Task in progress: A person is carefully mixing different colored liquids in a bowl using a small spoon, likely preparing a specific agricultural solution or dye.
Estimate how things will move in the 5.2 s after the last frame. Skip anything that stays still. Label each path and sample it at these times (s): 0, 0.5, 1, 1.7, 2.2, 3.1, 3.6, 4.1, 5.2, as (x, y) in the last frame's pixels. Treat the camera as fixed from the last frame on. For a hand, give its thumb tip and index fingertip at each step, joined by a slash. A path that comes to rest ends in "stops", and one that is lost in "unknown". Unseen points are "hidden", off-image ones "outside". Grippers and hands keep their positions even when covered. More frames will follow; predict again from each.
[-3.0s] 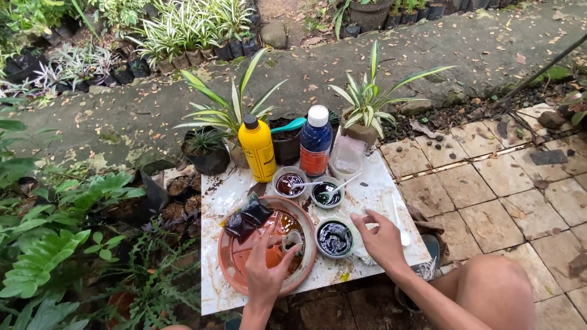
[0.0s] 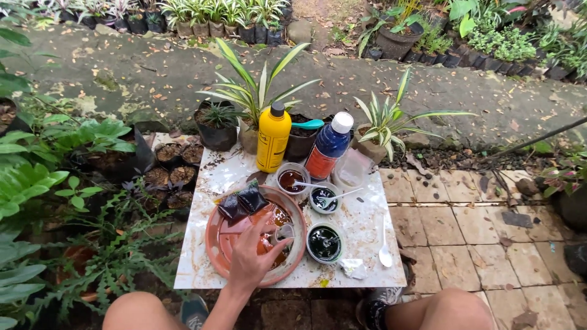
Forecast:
small clear plastic pouch: (283, 234) (285, 232) (288, 235) (291, 232) (291, 236) (292, 242) (295, 242) (292, 239) (290, 239)
clear plastic spoon stained green: hidden hidden hidden (338, 233) (332, 239) (339, 236) (334, 232) (306, 232) (337, 238)
left hand: (288, 245)/(270, 215) (288, 243)/(269, 213) (288, 244)/(270, 214) (292, 244)/(274, 213) (292, 246)/(275, 216) (297, 253)/(279, 217) (297, 253)/(280, 217) (293, 252)/(275, 215) (293, 246)/(275, 214)

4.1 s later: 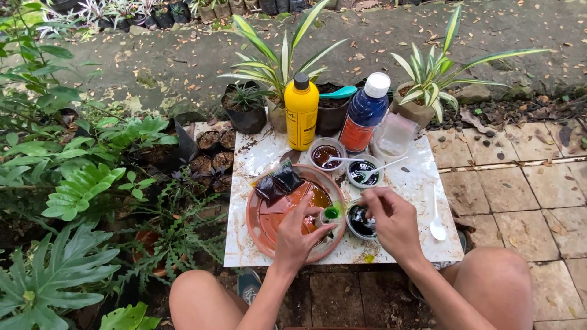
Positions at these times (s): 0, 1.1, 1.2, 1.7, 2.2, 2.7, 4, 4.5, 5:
clear plastic spoon stained green: (344, 208) (380, 213) (380, 213) (381, 212) (384, 209) (359, 203) (381, 212) (379, 212) hidden
right hand: (365, 194)/(358, 197) (408, 195)/(400, 200) (405, 196)/(398, 203) (403, 196)/(396, 203) (416, 193)/(405, 202) (394, 187)/(383, 193) (404, 197)/(397, 200) (391, 202)/(398, 202) (360, 218)/(361, 207)

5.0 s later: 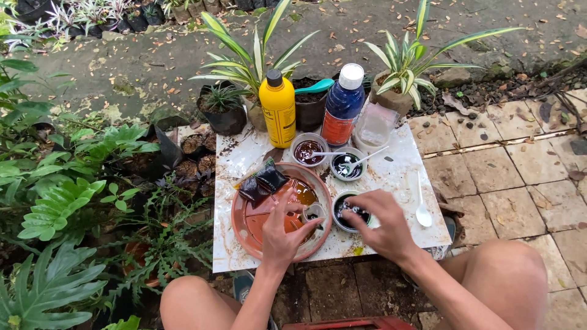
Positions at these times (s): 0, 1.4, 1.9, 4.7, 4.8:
small clear plastic pouch: (314, 213) (314, 218) (308, 217) (319, 224) (318, 224)
left hand: (320, 221)/(292, 188) (300, 216)/(281, 185) (297, 216)/(277, 185) unknown
right hand: (342, 213)/(344, 201) (328, 211)/(323, 212) (325, 219)/(320, 211) (331, 225)/(328, 219) (329, 225)/(327, 220)

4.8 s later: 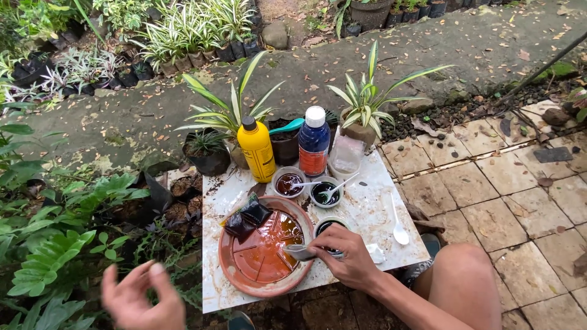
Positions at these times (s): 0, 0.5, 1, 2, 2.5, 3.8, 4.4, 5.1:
small clear plastic pouch: (299, 251) (291, 247) (289, 249) (293, 254) (292, 256) (293, 250) (288, 248) (287, 254)
left hand: (157, 265)/(112, 268) (263, 251)/(266, 241) (279, 256)/(273, 238) (284, 256)/(284, 248) (282, 256)/(282, 251) (283, 250)/(261, 228) (288, 255)/(277, 240) (283, 252)/(274, 242)
right hand: (309, 251)/(307, 246) (306, 248)/(302, 242) (305, 248)/(300, 241) (307, 252)/(303, 247) (304, 252)/(301, 249) (305, 250)/(302, 242) (298, 251)/(297, 242) (294, 261)/(293, 252)

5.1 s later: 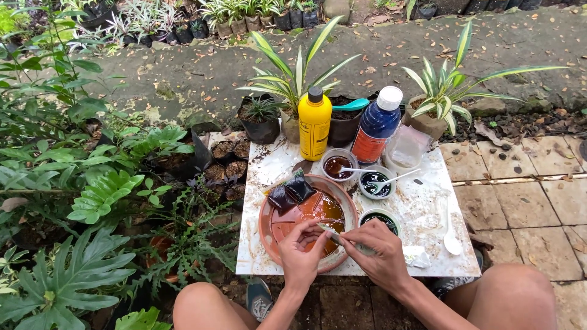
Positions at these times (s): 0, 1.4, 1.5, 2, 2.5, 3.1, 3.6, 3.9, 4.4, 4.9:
left hand: (330, 234)/(321, 222) (325, 231)/(322, 219) (324, 230)/(321, 218) (327, 232)/(327, 221) (342, 246)/(340, 225) (335, 240)/(322, 215) (331, 238)/(313, 205) (329, 238)/(311, 205) (330, 238)/(307, 205) (334, 240)/(308, 210)
right hand: (341, 245)/(341, 236) (345, 243)/(343, 234) (344, 244)/(343, 235) (340, 248)/(340, 239) (344, 241)/(345, 233) (341, 244)/(339, 230) (345, 243)/(341, 226) (348, 238)/(346, 216) (351, 234)/(353, 209) (339, 246)/(340, 233)

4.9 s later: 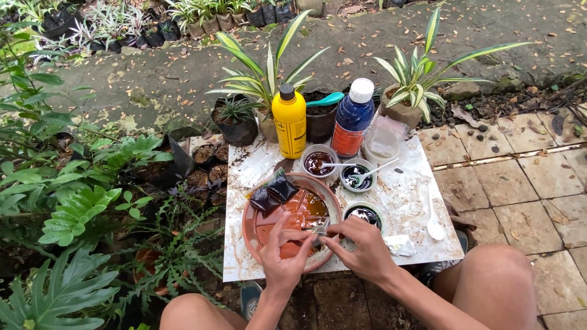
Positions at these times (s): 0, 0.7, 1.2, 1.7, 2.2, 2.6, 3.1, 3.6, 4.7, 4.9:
left hand: (316, 239)/(287, 212) (320, 241)/(293, 215) (321, 238)/(306, 212) (314, 236)/(307, 220) (310, 237)/(287, 210) (312, 239)/(285, 209) (309, 237)/(283, 206) (310, 238)/(285, 202) (311, 242)/(290, 205) (312, 242)/(291, 205)
right hand: (322, 243)/(323, 231) (328, 237)/(326, 230) (332, 236)/(327, 230) (325, 236)/(323, 229) (321, 241)/(319, 233) (322, 244)/(323, 224) (401, 185)/(414, 176) (386, 207)/(387, 209) (395, 198)/(392, 201) (397, 197)/(393, 199)

